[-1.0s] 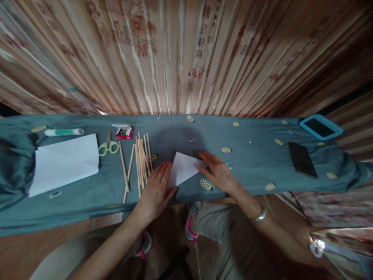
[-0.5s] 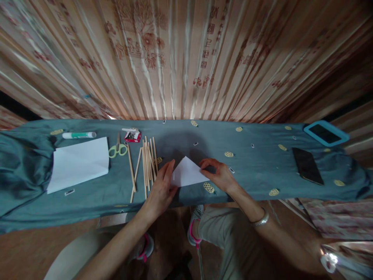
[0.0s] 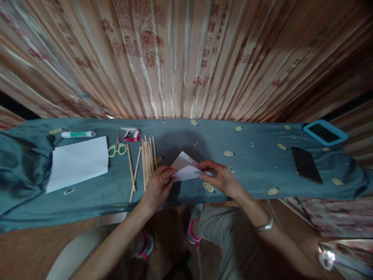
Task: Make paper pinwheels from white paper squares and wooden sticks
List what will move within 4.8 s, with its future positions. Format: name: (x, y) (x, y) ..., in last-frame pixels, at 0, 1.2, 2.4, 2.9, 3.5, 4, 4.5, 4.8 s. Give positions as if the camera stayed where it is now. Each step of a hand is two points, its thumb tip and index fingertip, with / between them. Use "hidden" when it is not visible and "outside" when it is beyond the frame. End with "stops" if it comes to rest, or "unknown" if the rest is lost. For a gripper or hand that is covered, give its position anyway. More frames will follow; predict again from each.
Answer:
creased white paper square: (186, 168) (184, 174) (173, 169) (174, 176) (193, 187) (192, 175) (193, 168) (192, 168)
left hand: (172, 176)/(179, 174) (179, 198)/(181, 185) (160, 181)/(141, 150) (164, 174)/(166, 171) (177, 180)/(177, 159) (178, 191)/(184, 185) (192, 189)/(202, 177) (204, 204)/(202, 178)
right hand: (198, 177)/(196, 170) (200, 165)/(198, 161) (198, 166)/(197, 153) (198, 166)/(200, 149) (206, 197)/(199, 194) (207, 185)/(203, 185) (206, 175)/(203, 167) (207, 177)/(202, 169)

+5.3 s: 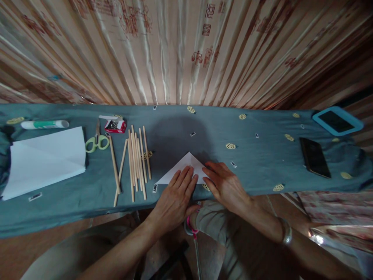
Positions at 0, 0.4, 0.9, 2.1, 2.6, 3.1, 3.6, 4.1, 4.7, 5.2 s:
creased white paper square: (187, 164) (184, 165) (185, 167) (178, 153) (191, 170) (188, 171) (184, 172) (154, 182) (157, 179) (165, 174)
scissors with light green handles: (97, 139) (97, 139) (97, 139) (97, 139) (97, 139) (106, 145) (123, 156) (218, 200) (209, 173) (220, 170)
left hand: (202, 209)/(199, 177) (201, 209)/(197, 175) (187, 208)/(185, 179) (162, 189)/(143, 162) (172, 195)/(178, 191) unknown
right hand: (205, 177)/(201, 171) (199, 180)/(190, 167) (189, 179)/(190, 163) (197, 176)/(195, 177) (131, 179)/(126, 174) (80, 147)/(87, 141) (93, 166)/(104, 156) (212, 220)/(211, 190) (188, 183)/(205, 167) (196, 180)/(209, 165)

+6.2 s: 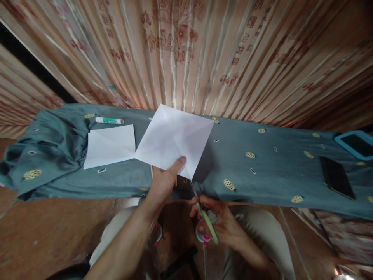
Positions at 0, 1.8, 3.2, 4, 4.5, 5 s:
creased white paper square: (175, 141) (178, 144) (184, 146) (188, 147) (189, 148) (190, 149)
scissors with light green handles: (200, 208) (201, 201) (201, 199) (202, 198) stops
left hand: (186, 156)/(173, 145) (186, 164)/(180, 154) (189, 166)/(185, 165) (190, 168)/(184, 166) (191, 170)/(185, 165) (194, 171)/(189, 170)
right hand: (195, 228)/(190, 211) (191, 215)/(188, 201) (192, 211)/(190, 200) stops

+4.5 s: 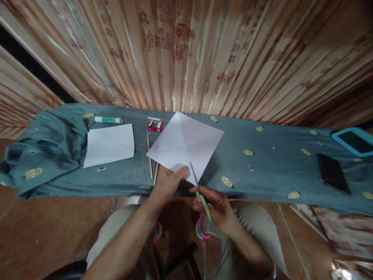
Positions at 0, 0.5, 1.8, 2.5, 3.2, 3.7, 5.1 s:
creased white paper square: (186, 145) (188, 146) (189, 148) (190, 149) (191, 150) (191, 150) (204, 161)
scissors with light green handles: (199, 193) (200, 192) (201, 192) (201, 192) (202, 191) (202, 191) (238, 161)
left hand: (188, 167)/(183, 163) (191, 168)/(186, 168) (193, 170)/(187, 170) (194, 171)/(188, 173) (195, 172)/(189, 173) (195, 171)/(189, 173) (192, 176)/(190, 179)
right hand: (190, 206)/(189, 195) (190, 206)/(189, 195) (191, 203)/(190, 193) (192, 202)/(191, 193) (192, 202)/(196, 201) (192, 202)/(191, 193) (224, 167)/(227, 157)

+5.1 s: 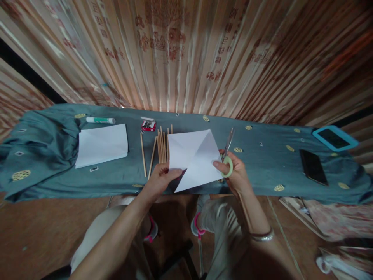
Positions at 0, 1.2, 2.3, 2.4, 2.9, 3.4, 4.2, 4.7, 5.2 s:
creased white paper square: (195, 158) (200, 148) (167, 138) (169, 139) (171, 141) stops
scissors with light green handles: (226, 157) (229, 157) (197, 189) stops
left hand: (183, 172)/(182, 175) (178, 158)/(180, 158) (176, 157)/(170, 144) (178, 158)/(172, 147) (181, 161)/(174, 152) (182, 161)/(176, 158) stops
right hand: (213, 162)/(216, 154) (213, 159)/(219, 153) (196, 202)/(188, 192) (196, 201)/(189, 193) (197, 200)/(189, 193) (196, 200)/(188, 193) (194, 200)/(189, 193) stops

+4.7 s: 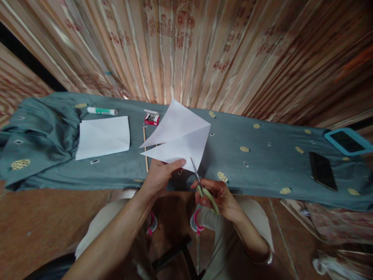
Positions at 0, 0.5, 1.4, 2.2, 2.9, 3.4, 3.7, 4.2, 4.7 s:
creased white paper square: (179, 138) (177, 138) (178, 138) (184, 140) (186, 141) (188, 142) (189, 143) stops
left hand: (188, 161)/(181, 158) (188, 160)/(180, 158) (188, 160)/(180, 162) (189, 163)/(181, 157) (191, 165)/(185, 161) (192, 165)/(185, 160) (194, 167)/(187, 162) (194, 168)/(188, 163) (197, 168)/(191, 160)

